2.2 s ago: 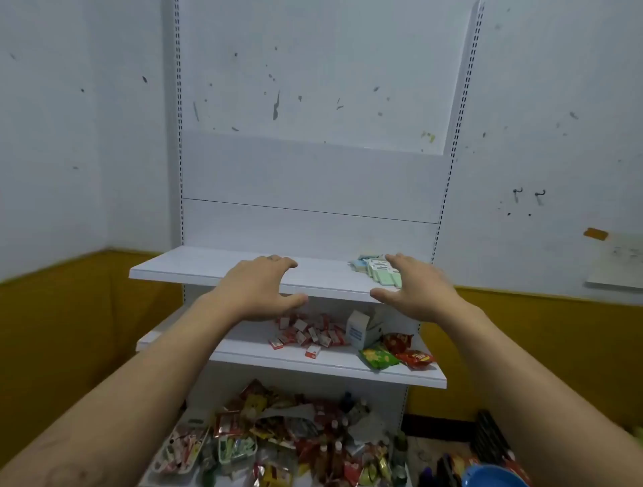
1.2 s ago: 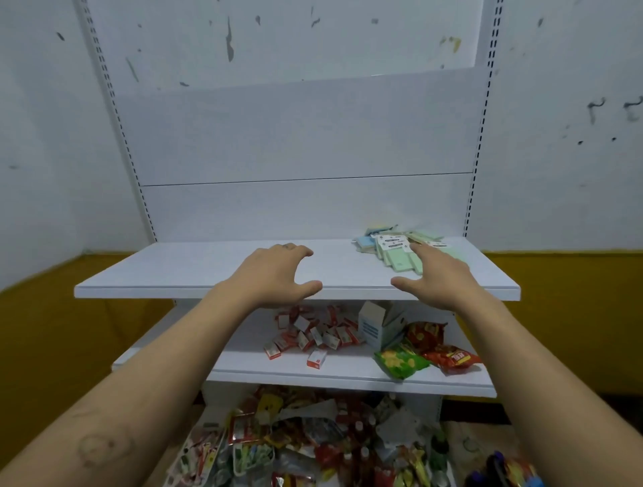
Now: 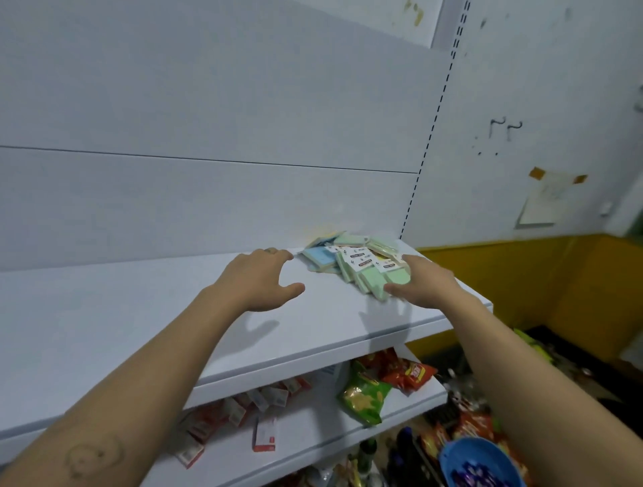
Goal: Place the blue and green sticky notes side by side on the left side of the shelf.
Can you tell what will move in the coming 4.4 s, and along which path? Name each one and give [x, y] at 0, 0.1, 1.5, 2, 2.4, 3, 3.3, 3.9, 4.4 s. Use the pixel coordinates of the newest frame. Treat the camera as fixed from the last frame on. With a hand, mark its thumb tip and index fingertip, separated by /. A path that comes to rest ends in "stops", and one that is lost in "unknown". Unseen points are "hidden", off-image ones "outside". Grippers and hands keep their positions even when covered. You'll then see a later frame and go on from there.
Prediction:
blue sticky note pack: [318, 257] [318, 257] [319, 251] [318, 241] [309, 212] [257, 180] [177, 180] outside outside
green sticky note pack: [395, 271] [395, 271] [418, 263] [415, 252] [387, 217] [332, 190] [275, 180] outside outside
left hand: [304, 281]/[294, 250] [309, 278]/[298, 247] [326, 253]/[301, 245] [314, 234]/[292, 213] [298, 214]/[292, 208] [243, 191]/[236, 183] [160, 192]/[151, 184] outside outside
right hand: [383, 284]/[401, 253] [386, 281]/[406, 252] [411, 281]/[429, 272] [420, 255]/[429, 254] [391, 227]/[400, 225] [334, 201]/[341, 200] [281, 194]/[285, 190] outside outside

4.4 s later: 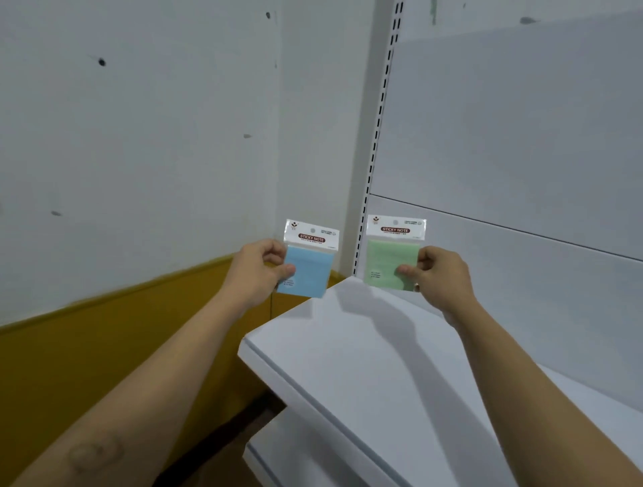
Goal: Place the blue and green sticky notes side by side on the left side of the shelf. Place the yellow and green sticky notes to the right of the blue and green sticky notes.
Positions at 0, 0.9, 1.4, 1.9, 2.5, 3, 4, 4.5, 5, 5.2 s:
blue sticky note pack: [307, 260] [384, 275] [381, 273] [378, 273] [378, 272] [380, 272] [373, 269] [373, 269] hidden hidden
green sticky note pack: [394, 254] [421, 290] [417, 285] [418, 285] [416, 284] [417, 285] [415, 282] [415, 282] hidden hidden
left hand: [291, 268]/[287, 259] [370, 270]/[372, 266] [368, 269]/[367, 266] [366, 267]/[364, 265] [364, 278]/[363, 270] [361, 270]/[361, 268] [415, 270]/[410, 240] outside unknown
right hand: [399, 271]/[406, 267] [425, 301]/[430, 300] [423, 296]/[430, 301] [418, 306]/[425, 305] [420, 302]/[426, 304] [423, 304]/[427, 305] [474, 297]/[529, 275] outside unknown

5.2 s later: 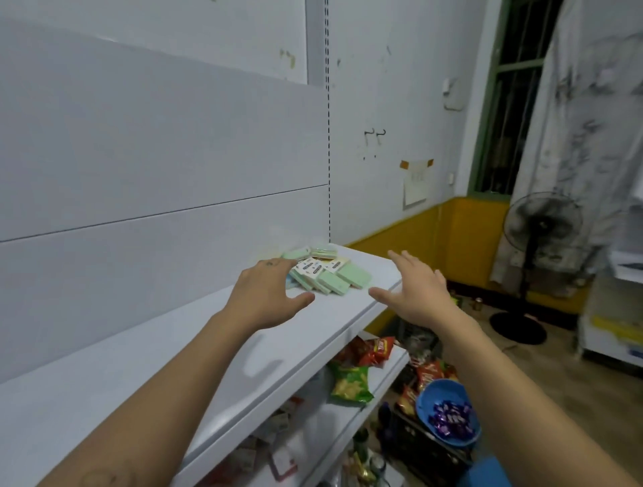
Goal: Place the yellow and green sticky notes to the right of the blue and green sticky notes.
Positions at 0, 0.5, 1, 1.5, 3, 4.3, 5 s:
yellow sticky note pack: hidden hidden hidden hidden [301, 250] [294, 244] [284, 229]
green sticky note pack: [323, 251] [323, 251] [323, 251] [323, 251] [319, 247] [333, 235] [322, 224]
left hand: [313, 289]/[299, 253] [273, 266]/[261, 241] [267, 259]/[254, 238] [279, 253]/[266, 238] [305, 254]/[303, 255] [291, 247]/[285, 246] [280, 235]/[275, 234]
right hand: [368, 284]/[389, 245] [337, 257]/[358, 222] [324, 252]/[339, 225] [332, 238]/[339, 221] [323, 244]/[329, 246] [342, 235]/[347, 235] [330, 231]/[334, 228]

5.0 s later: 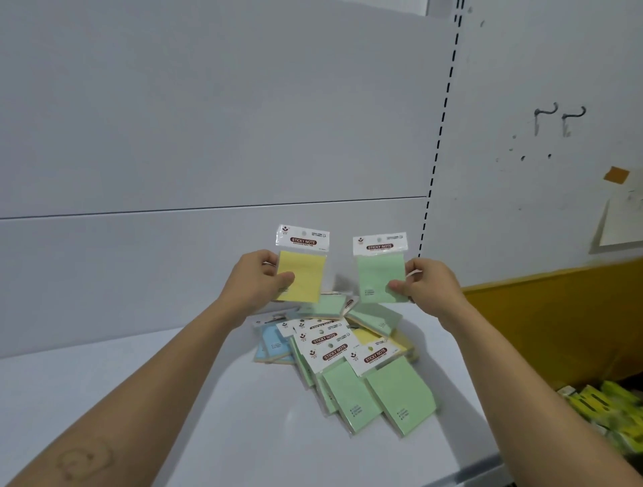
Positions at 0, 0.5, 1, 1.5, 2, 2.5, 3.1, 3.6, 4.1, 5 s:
yellow sticky note pack: [300, 265] [220, 249] outside outside outside outside outside outside outside outside
green sticky note pack: [381, 268] [312, 248] [125, 254] outside outside outside outside outside outside outside
left hand: [290, 274]/[284, 270] [209, 264]/[202, 259] outside outside outside outside outside outside outside outside
right hand: [389, 285]/[399, 283] [319, 265]/[326, 259] [131, 283]/[143, 273] outside outside outside outside outside outside outside

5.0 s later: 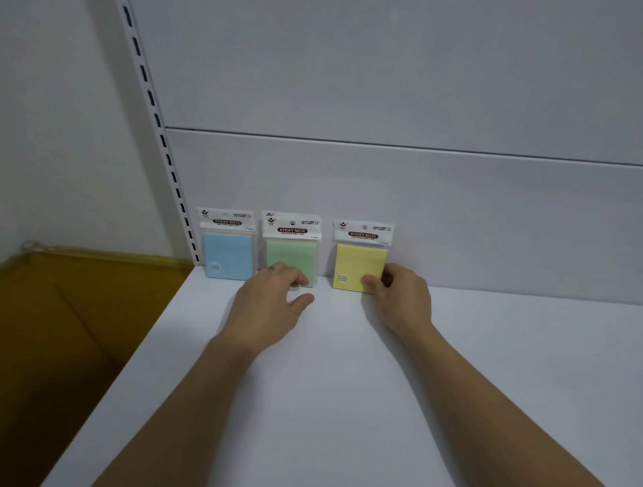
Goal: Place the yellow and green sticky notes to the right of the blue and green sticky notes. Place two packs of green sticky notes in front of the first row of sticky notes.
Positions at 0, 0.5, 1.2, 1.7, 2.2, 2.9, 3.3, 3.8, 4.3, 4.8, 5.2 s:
left hand: [312, 292]/[307, 281] [333, 297]/[326, 272] [424, 337]/[413, 286] outside outside outside outside outside outside outside outside
right hand: [370, 274]/[374, 278] [376, 286]/[397, 273] [487, 347]/[513, 295] outside outside outside outside outside outside outside outside

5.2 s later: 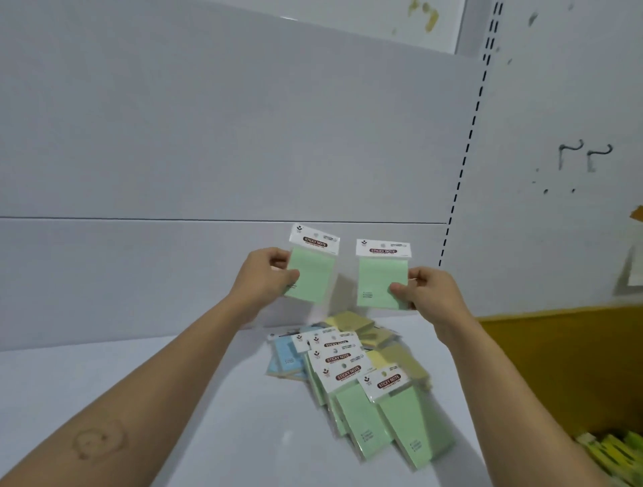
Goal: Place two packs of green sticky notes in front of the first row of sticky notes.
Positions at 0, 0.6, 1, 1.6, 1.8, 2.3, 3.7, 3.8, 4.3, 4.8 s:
green sticky note pack: [310, 265] [161, 267] outside outside outside outside outside outside outside outside
green sticky note pack: [383, 274] [250, 266] [119, 266] outside outside outside outside outside outside hidden
left hand: [294, 274]/[296, 262] [144, 279]/[138, 272] outside outside outside outside outside outside outside outside
right hand: [390, 289]/[394, 283] [257, 282]/[263, 277] [128, 291]/[131, 278] outside outside outside outside outside outside outside

